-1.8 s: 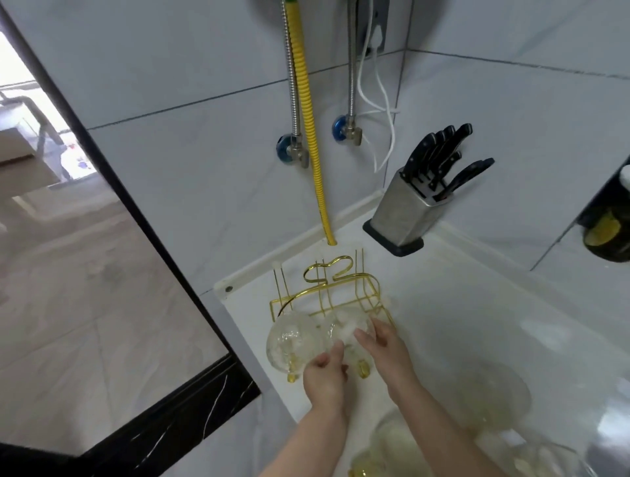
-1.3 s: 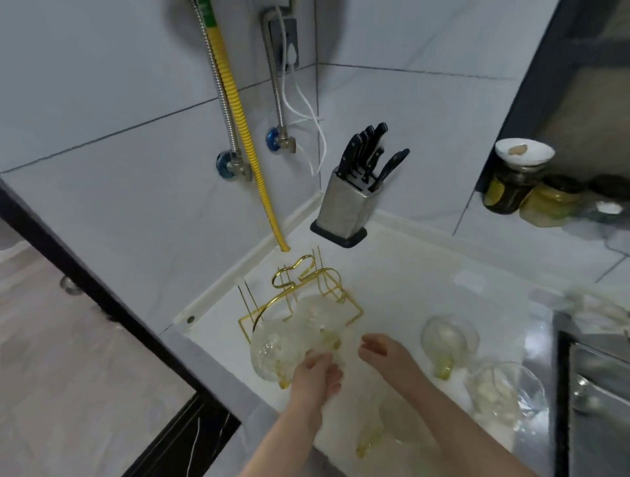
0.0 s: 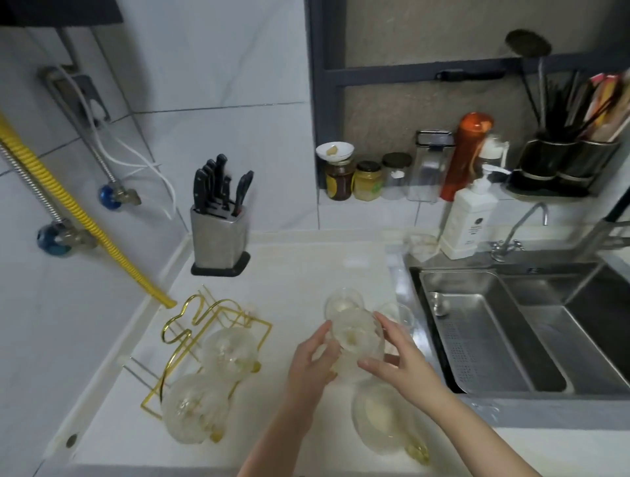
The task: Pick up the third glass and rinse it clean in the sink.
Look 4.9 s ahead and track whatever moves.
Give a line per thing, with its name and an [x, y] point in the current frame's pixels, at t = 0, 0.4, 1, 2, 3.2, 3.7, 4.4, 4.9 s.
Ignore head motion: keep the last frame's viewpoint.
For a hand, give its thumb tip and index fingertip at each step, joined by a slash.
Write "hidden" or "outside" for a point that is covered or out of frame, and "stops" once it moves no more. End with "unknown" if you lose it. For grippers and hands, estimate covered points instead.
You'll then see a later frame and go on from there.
textured glass cup with gold handle: [356, 335] [498, 337] outside outside outside outside outside outside
left hand: [338, 340]/[334, 320] [480, 349]/[461, 317] outside outside/[626, 291] [613, 271]/[615, 273] [615, 263]/[615, 263] [608, 266]/[611, 265] [605, 267]/[604, 267]
right hand: [356, 359]/[371, 311] [502, 362]/[510, 317] outside outside outside outside outside/[618, 245] outside/[618, 245]

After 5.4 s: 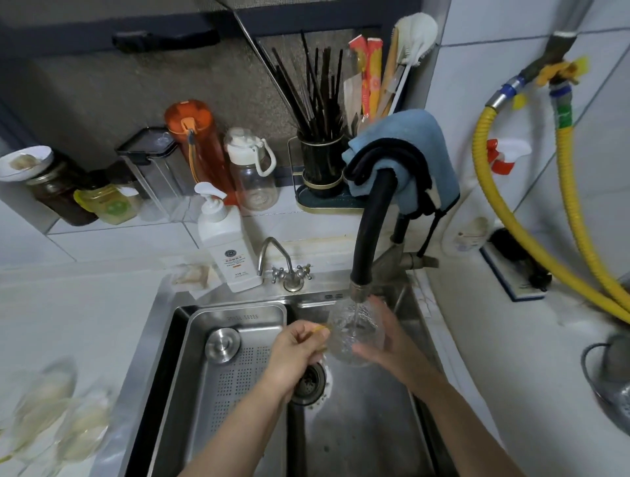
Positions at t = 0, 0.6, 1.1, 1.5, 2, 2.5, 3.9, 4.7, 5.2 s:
textured glass cup with gold handle: [355, 330] [350, 345] [349, 328] [348, 331] [358, 334] [339, 336] [346, 316] [331, 320] [337, 319]
left hand: [326, 333]/[327, 333] [332, 344]/[328, 324] [331, 328]/[326, 308] [330, 331]/[327, 308] [340, 331]/[338, 314] [336, 320]/[315, 290] [354, 304]/[329, 280] [331, 303]/[316, 288] [337, 294]/[332, 294]
right hand: [351, 349]/[355, 302] [338, 360]/[352, 324] [342, 344]/[347, 314] [346, 345]/[353, 314] [350, 345]/[361, 326] [340, 330]/[356, 311] [351, 305]/[337, 303] [331, 319]/[321, 325] [329, 322]/[319, 328]

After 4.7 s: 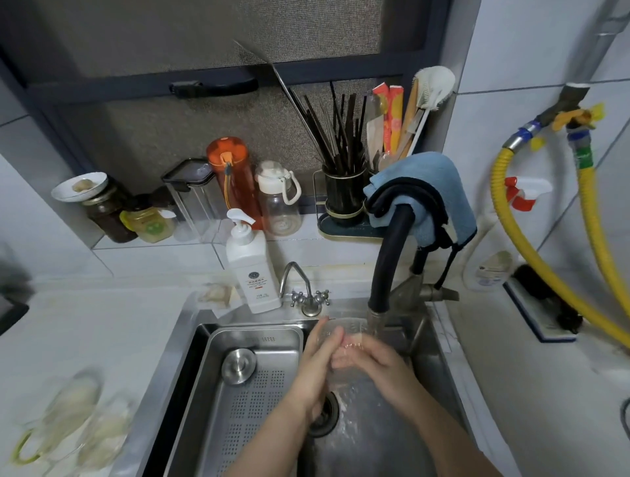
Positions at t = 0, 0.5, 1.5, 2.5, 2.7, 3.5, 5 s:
textured glass cup with gold handle: [348, 346] [353, 346] [358, 348] [351, 359] [346, 355] [354, 357] [351, 353]
left hand: [348, 330]/[334, 314] [355, 321]/[349, 320] [353, 320]/[356, 325] [353, 333]/[355, 326] [349, 330]/[347, 322] [329, 327]/[364, 343] [347, 325]/[351, 328]
right hand: [347, 346]/[337, 351] [345, 348]/[335, 354] [345, 365]/[336, 336] [346, 342]/[335, 329] [347, 346]/[330, 352] [369, 345]/[358, 343] [342, 365]/[349, 373]

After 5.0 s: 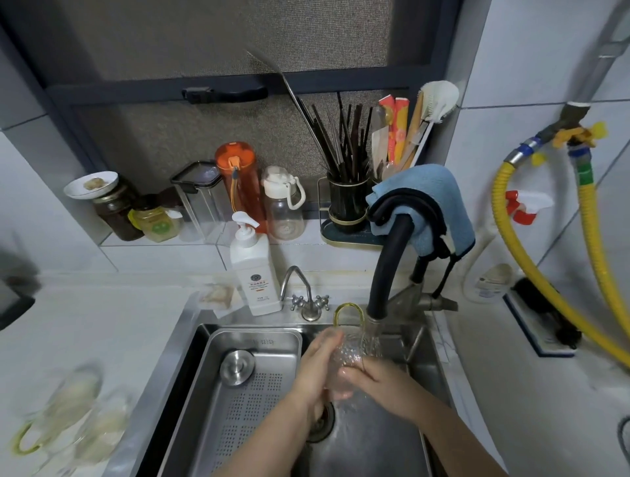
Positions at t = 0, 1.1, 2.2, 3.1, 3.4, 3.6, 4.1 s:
textured glass cup with gold handle: [348, 358] [351, 357] [350, 355] [358, 361] [342, 363] [356, 365] [370, 372]
left hand: [346, 330]/[349, 334] [356, 336]/[340, 321] [348, 324]/[351, 334] [369, 340]/[343, 316] [330, 336]/[337, 335] [339, 335]/[350, 338] [352, 344]/[344, 339]
right hand: [339, 370]/[345, 378] [359, 354]/[347, 356] [341, 375]/[335, 349] [374, 350]/[365, 337] [338, 357]/[343, 332] [347, 369]/[362, 329] [350, 376]/[369, 338]

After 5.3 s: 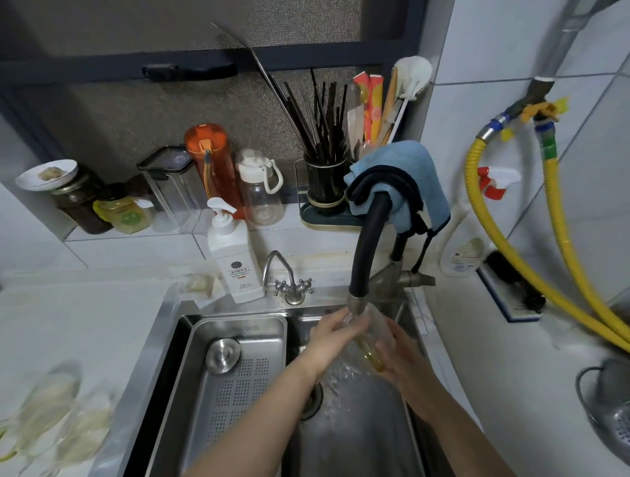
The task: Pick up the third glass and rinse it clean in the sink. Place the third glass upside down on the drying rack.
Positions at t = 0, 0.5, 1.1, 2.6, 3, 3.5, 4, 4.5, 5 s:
textured glass cup with gold handle: [364, 337] [328, 339] [364, 336] [353, 343] [340, 366] [293, 411] [159, 418] outside outside
left hand: [374, 315]/[372, 309] [335, 323]/[330, 308] [377, 326]/[357, 299] [376, 352]/[340, 303] [363, 395]/[329, 315] [283, 466]/[283, 408] [138, 444]/[137, 398] outside outside
right hand: [369, 344]/[368, 317] [330, 321]/[326, 306] [390, 315]/[368, 325] [394, 304]/[393, 299] [348, 349]/[338, 351] [292, 428]/[318, 389] [151, 434]/[171, 399] outside outside

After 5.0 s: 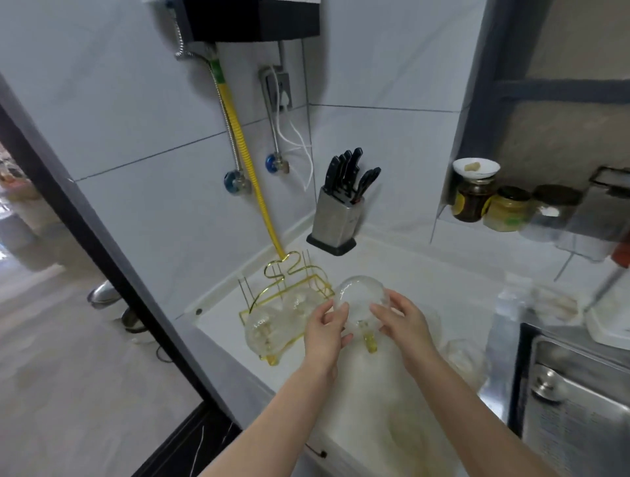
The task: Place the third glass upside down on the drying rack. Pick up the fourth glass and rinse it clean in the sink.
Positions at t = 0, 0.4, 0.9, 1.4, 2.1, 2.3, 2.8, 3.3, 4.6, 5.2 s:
textured glass cup with gold handle: [360, 305] [350, 287] [342, 286] [341, 291] [337, 291] [337, 291] [337, 291] [337, 291] hidden hidden
textured glass cup with gold handle: [413, 431] [413, 431] [413, 431] [413, 431] [413, 431] [413, 431] [405, 433] [429, 437] outside outside
left hand: [345, 304]/[335, 300] [335, 291]/[328, 293] [332, 292]/[333, 301] [332, 298]/[333, 306] [349, 324]/[347, 320] [356, 347]/[356, 343] [385, 452]/[389, 395] [412, 452]/[410, 401] outside outside
right hand: [370, 305]/[377, 292] [356, 285]/[364, 276] [351, 283]/[352, 272] [349, 286]/[351, 275] [359, 311]/[364, 302] [372, 339]/[376, 328] [402, 451]/[438, 419] [426, 470]/[457, 441] outside outside

